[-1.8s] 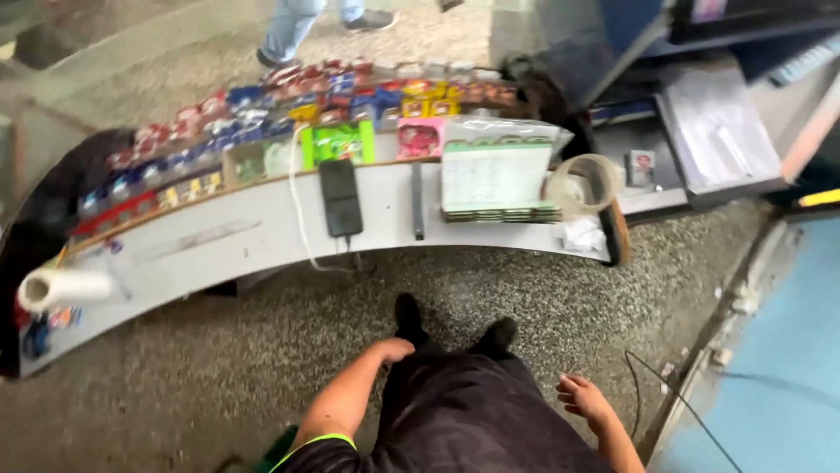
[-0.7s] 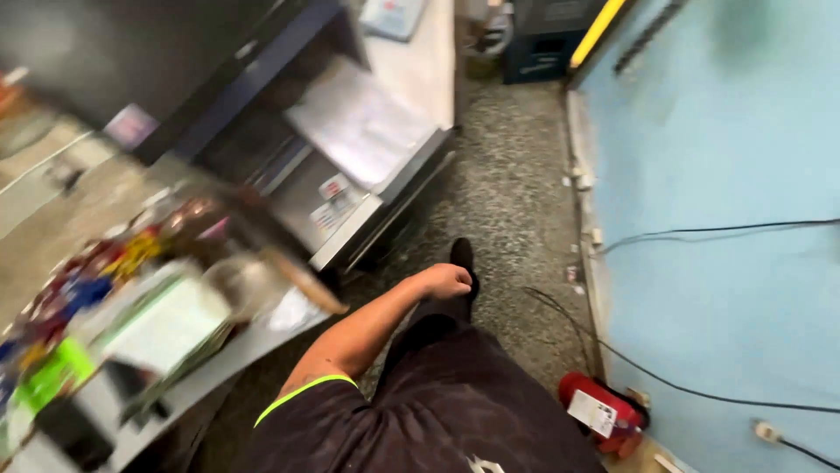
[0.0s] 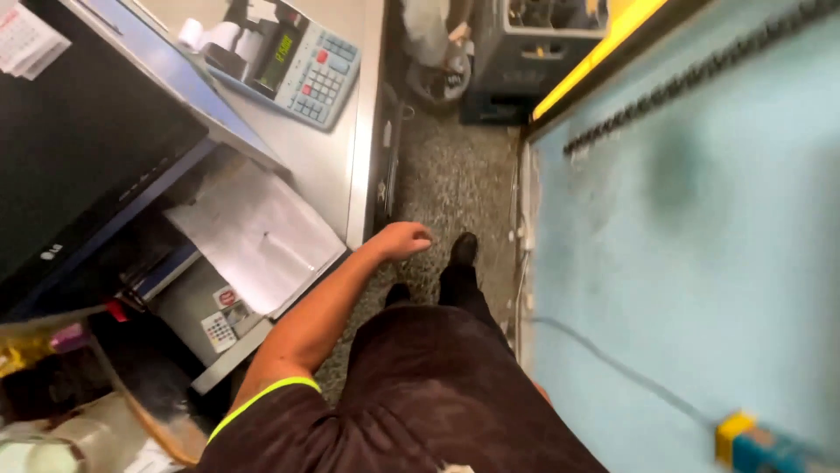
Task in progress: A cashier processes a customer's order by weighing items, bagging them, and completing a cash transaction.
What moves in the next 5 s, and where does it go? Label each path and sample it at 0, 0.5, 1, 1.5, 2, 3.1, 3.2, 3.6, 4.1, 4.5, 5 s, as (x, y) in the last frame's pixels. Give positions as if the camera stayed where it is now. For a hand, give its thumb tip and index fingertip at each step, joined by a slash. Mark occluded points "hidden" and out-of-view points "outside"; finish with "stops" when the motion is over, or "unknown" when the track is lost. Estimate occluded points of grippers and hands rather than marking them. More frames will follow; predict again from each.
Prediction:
left hand: (431, 241)/(429, 235) (351, 160)/(343, 152) (379, 125)/(362, 137) (386, 130)/(365, 147) (388, 126)/(367, 141) (388, 118)/(368, 139) (388, 115)/(367, 137) (388, 118)/(368, 135) (398, 129)/(376, 143) (397, 134)/(374, 147) (393, 138)/(368, 150)
right hand: (540, 351)/(536, 351) (566, 199)/(566, 204) (516, 133)/(519, 139) outside unknown

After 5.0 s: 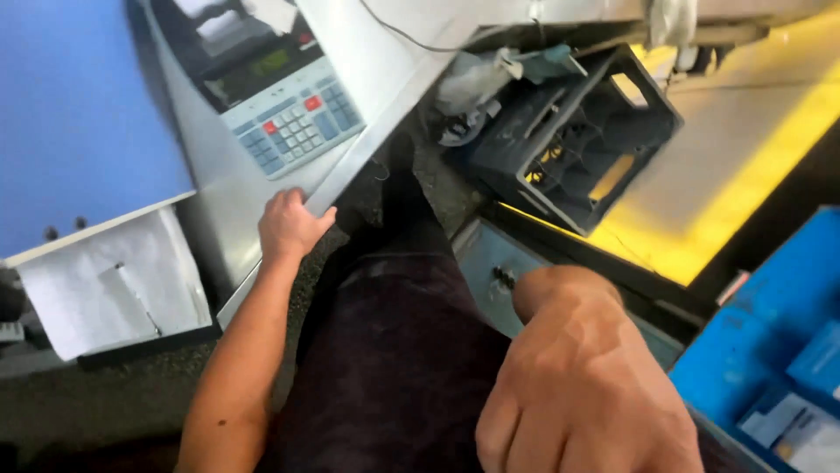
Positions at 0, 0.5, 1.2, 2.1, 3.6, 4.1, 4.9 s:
translucent plastic carrier bag: hidden hidden (485, 85) (467, 232) (362, 162) (386, 178) (306, 290)
left hand: (336, 213)/(303, 205) (331, 213)/(299, 200) (323, 217)/(297, 211) (331, 208)/(301, 196) (308, 205)/(262, 168) (282, 208)/(281, 212) (256, 264)/(281, 272)
right hand: (539, 363)/(466, 327) (482, 146)/(480, 164) (521, 63)/(521, 62) (450, 249)/(453, 257) (428, 229)/(420, 188) (464, 180)/(469, 161) (351, 194)/(349, 194)

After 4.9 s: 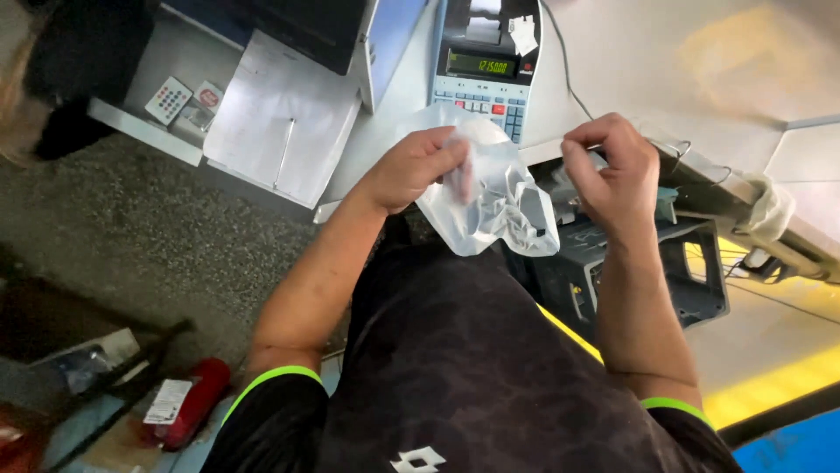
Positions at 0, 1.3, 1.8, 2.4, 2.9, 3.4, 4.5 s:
small bag of raw meat: hidden outside (650, 52) (634, 104) (628, 8) (608, 40) (623, 22)
translucent plastic carrier bag: (483, 191) (433, 213) (461, 118) outside (580, 12) (578, 58) (590, 34)
left hand: (470, 147)/(475, 167) (535, 123)/(544, 121) outside outside (656, 33)/(653, 51) outside (530, 137)/(520, 134)
right hand: (560, 147)/(561, 145) outside (711, 16)/(716, 38) (787, 27)/(797, 53) outside (679, 10)/(673, 12) outside

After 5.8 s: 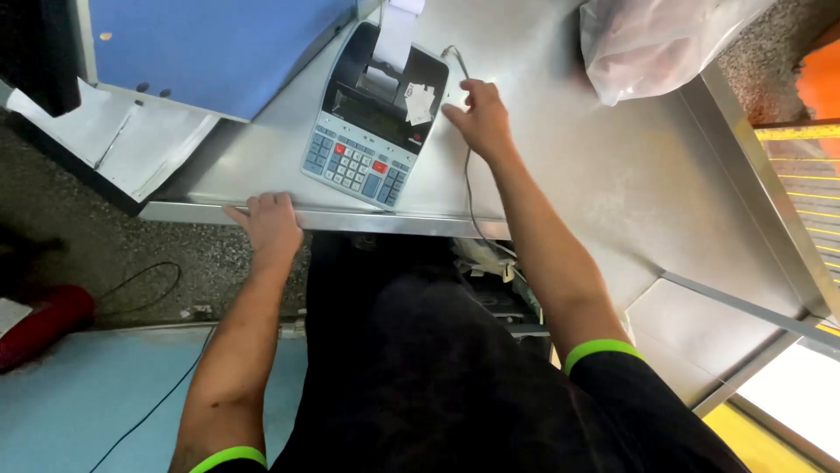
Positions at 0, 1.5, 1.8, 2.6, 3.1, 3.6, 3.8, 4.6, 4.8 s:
white paper slips: (419, 102) (101, 130) outside hidden hidden hidden hidden hidden hidden
left hand: (289, 217)/(287, 207) (68, 139)/(77, 131) outside unknown
right hand: (449, 106)/(463, 86) (292, 204)/(305, 203) (282, 221)/(292, 226) (315, 250)/(321, 256) (340, 230)/(351, 230) (410, 226)/(419, 203) (416, 214)/(428, 180) (408, 219)/(415, 185) (411, 229)/(413, 196)

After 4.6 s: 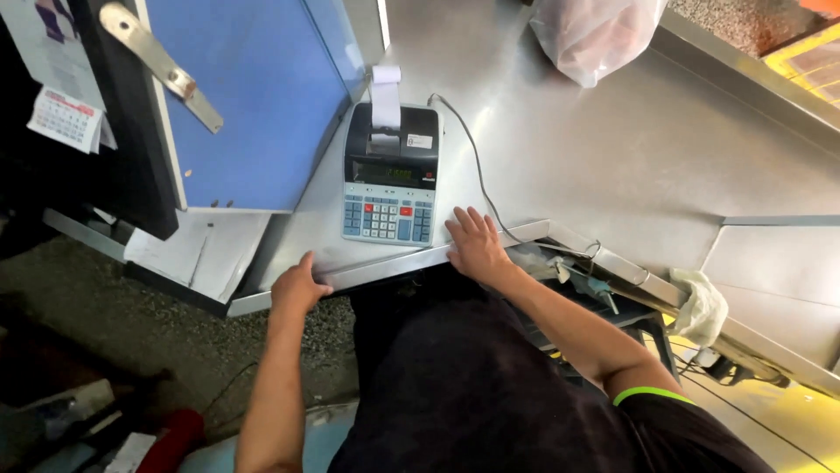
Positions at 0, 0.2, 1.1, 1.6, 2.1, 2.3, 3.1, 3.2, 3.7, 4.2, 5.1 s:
left hand: (331, 289)/(309, 256) (331, 288)/(310, 254) (342, 297)/(321, 279) stops
right hand: (451, 256)/(447, 224) (458, 265)/(449, 235) (442, 241)/(455, 243) (438, 231)/(457, 237) (443, 229)/(461, 236) stops

